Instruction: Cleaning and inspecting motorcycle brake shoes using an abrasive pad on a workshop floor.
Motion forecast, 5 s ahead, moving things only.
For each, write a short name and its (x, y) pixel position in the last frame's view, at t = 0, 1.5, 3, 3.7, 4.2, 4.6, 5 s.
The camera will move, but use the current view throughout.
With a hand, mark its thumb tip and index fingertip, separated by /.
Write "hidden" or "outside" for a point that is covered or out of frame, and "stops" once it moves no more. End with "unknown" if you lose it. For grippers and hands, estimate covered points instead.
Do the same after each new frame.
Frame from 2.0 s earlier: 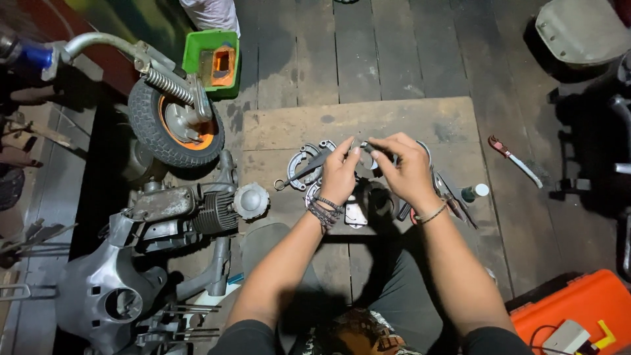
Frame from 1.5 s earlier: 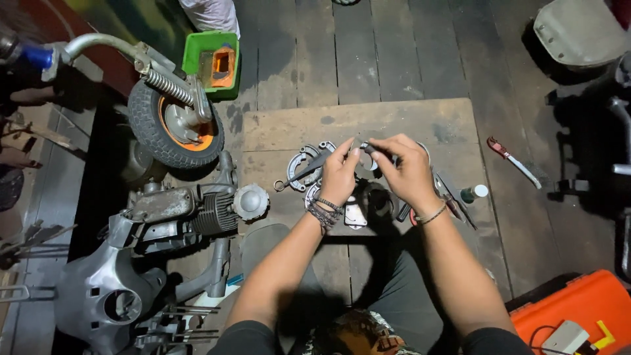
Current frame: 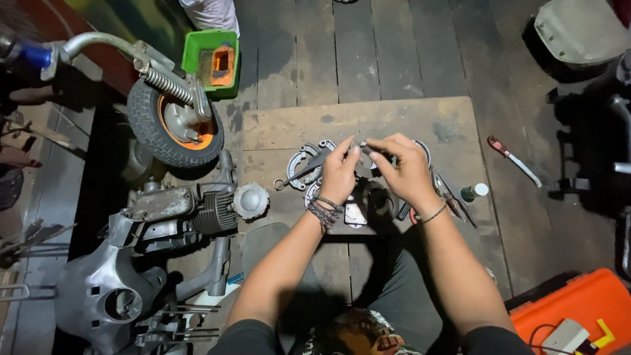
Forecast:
right hand: (374, 156)/(368, 143) (381, 151)/(376, 137) (372, 157)/(367, 144) (372, 155)/(367, 142) (382, 148)/(378, 135) stops

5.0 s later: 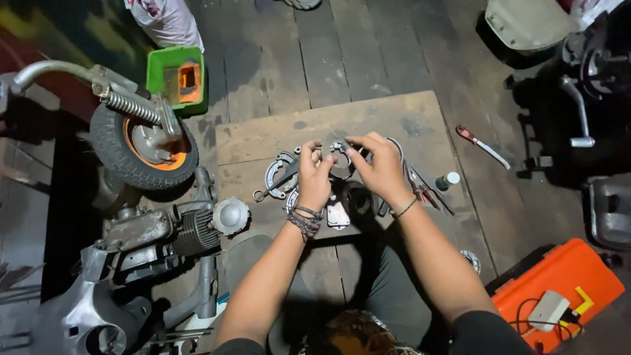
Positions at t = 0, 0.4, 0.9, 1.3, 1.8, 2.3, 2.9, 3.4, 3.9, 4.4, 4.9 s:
flat grey metal ring plate: (337, 157) (336, 159) (336, 156) (341, 151) (351, 153) (345, 152) (337, 157) (339, 157) stops
small dark abrasive pad: (351, 147) (343, 150) (351, 145) (373, 130) (369, 132) (357, 138) (347, 147) (345, 149) (352, 144) (347, 148) (354, 145)
left hand: (329, 157)/(323, 142) (327, 154)/(322, 142) (323, 153)/(324, 145) (321, 152)/(320, 141) (332, 155)/(338, 148) (328, 153)/(332, 143) stops
right hand: (350, 152)/(346, 140) (349, 150)/(346, 139) (352, 150)/(349, 137) (375, 132)/(377, 122) (369, 133)/(376, 121) (361, 138)/(364, 124) (353, 148)/(351, 134) (348, 154)/(344, 141) (354, 149)/(351, 136) (348, 151)/(344, 139) (355, 150)/(353, 137)

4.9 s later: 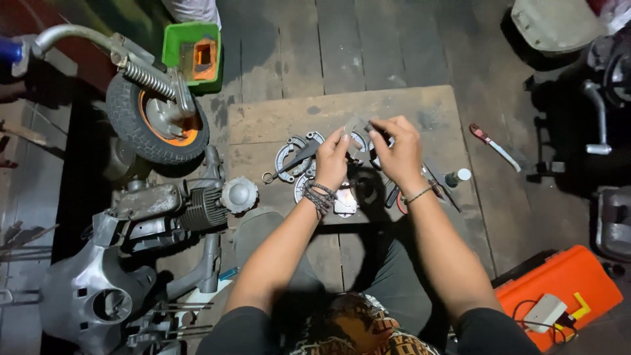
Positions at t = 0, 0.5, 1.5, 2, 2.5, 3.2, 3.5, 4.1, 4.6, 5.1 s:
flat grey metal ring plate: (358, 141) (363, 134) (355, 148) (353, 148) stops
small dark abrasive pad: (372, 129) (365, 132) (364, 147) (359, 149) (358, 149) (354, 149) (355, 148) (363, 141) (350, 154) (352, 151)
left hand: (346, 137)/(347, 129) (349, 133)/(354, 128) (348, 154)/(342, 137) (345, 149)/(340, 138) (344, 152)/(340, 141) (345, 152)/(341, 139) (346, 153)/(340, 138) (340, 156)/(340, 144) stops
right hand: (372, 134)/(371, 122) (371, 141)/(367, 129) (365, 152)/(363, 140) (361, 155)/(358, 144) (361, 156)/(358, 144) (358, 156)/(356, 144) (359, 154)/(357, 143) (367, 146)/(363, 135) (355, 160)/(351, 149) (357, 157)/(353, 147)

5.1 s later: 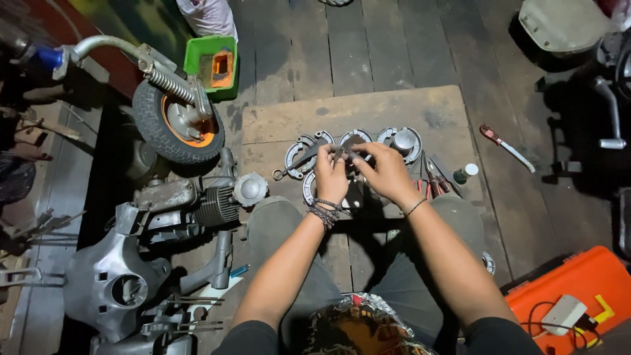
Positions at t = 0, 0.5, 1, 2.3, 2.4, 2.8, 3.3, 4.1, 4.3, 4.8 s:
small dark abrasive pad: (353, 155) (361, 147) (362, 147) (363, 149) (353, 154) (353, 156) (354, 155) (367, 147) stops
right hand: (358, 161)/(354, 151) (364, 154)/(362, 143) (365, 154)/(363, 143) (366, 157)/(363, 145) (361, 162)/(356, 150) (359, 165)/(354, 152) (359, 163)/(357, 150) (367, 153)/(367, 141) stops

